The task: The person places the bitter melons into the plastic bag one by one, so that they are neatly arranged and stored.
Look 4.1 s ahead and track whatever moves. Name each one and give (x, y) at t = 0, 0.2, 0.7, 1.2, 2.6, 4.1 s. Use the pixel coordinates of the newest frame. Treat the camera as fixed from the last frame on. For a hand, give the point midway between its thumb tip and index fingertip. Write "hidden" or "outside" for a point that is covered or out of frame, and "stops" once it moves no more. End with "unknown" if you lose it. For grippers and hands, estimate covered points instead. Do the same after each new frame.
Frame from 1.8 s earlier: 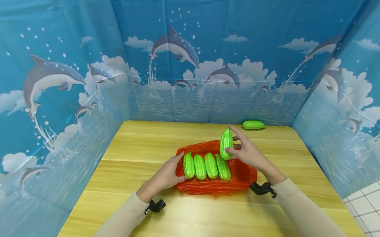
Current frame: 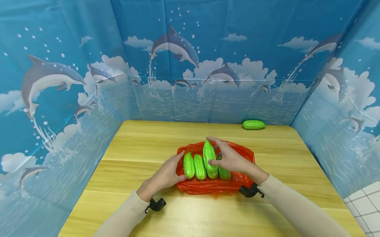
green bitter melon with pointed tip: (209, 156) (207, 158) (207, 161) stops
right hand: (212, 150) (210, 151) (210, 155) (209, 157) (217, 149) (242, 127)

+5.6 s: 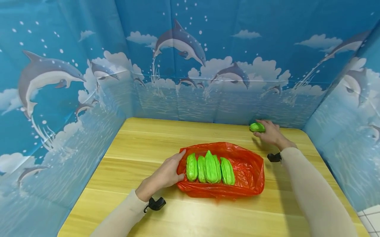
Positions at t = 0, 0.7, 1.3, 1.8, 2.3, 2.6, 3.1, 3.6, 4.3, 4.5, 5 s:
green bitter melon: (258, 128) (262, 136) (265, 139) (267, 143) (268, 146) (268, 146) (270, 143) (264, 142) (253, 146) (250, 148) (245, 155)
right hand: (261, 127) (265, 131) (269, 136) (274, 135) (272, 139) (271, 139) (273, 135) (266, 135) (253, 139) (250, 140) (244, 146)

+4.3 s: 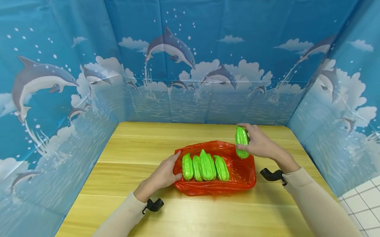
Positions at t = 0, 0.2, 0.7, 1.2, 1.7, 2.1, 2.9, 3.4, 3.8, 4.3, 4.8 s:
green bitter melon: (242, 142) (239, 144) (235, 150) (230, 154) (226, 157) (224, 159) (222, 163) (221, 164) stops
right hand: (242, 135) (240, 137) (234, 143) (230, 148) (225, 151) (223, 152) (221, 156) stops

